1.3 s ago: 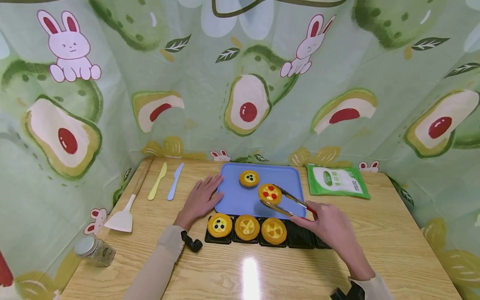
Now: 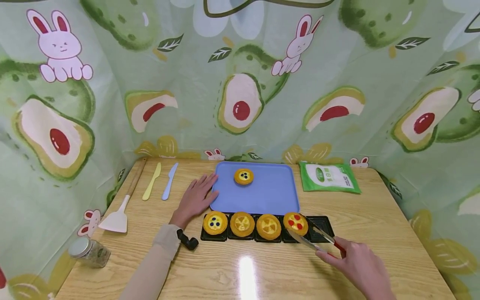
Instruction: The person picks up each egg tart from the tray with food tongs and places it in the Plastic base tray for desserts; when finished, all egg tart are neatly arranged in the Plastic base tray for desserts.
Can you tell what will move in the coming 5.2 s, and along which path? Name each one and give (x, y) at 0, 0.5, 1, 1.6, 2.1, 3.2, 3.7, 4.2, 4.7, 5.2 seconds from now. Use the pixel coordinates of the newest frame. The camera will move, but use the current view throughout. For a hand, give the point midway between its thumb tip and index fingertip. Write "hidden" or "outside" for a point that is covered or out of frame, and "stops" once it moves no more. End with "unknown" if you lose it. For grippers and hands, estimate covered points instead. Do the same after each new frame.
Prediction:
metal food tongs with red handles: (317, 238) (317, 237) (317, 232) (308, 210) (295, 196) (264, 181) (262, 182) stops
right hand: (324, 250) (324, 250) (325, 246) (315, 225) (301, 207) (275, 191) (270, 190) stops

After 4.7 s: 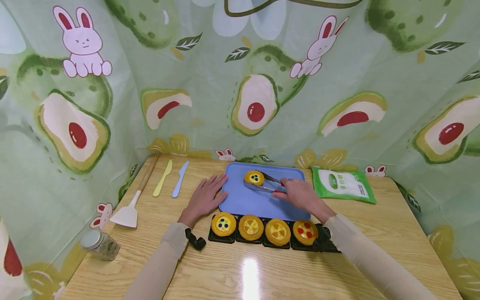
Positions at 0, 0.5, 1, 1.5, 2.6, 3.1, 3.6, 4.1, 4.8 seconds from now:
metal food tongs with red handles: (271, 186) (271, 186) (275, 184) (285, 185) (320, 218) (346, 238) (360, 251) stops
egg tart with blueberries: (254, 178) (255, 178) (257, 175) (267, 175) (298, 201) (322, 214) (337, 228) (334, 234) (334, 234)
right hand: (278, 192) (280, 193) (283, 192) (294, 195) (328, 231) (347, 245) (362, 263) (360, 270) (361, 265)

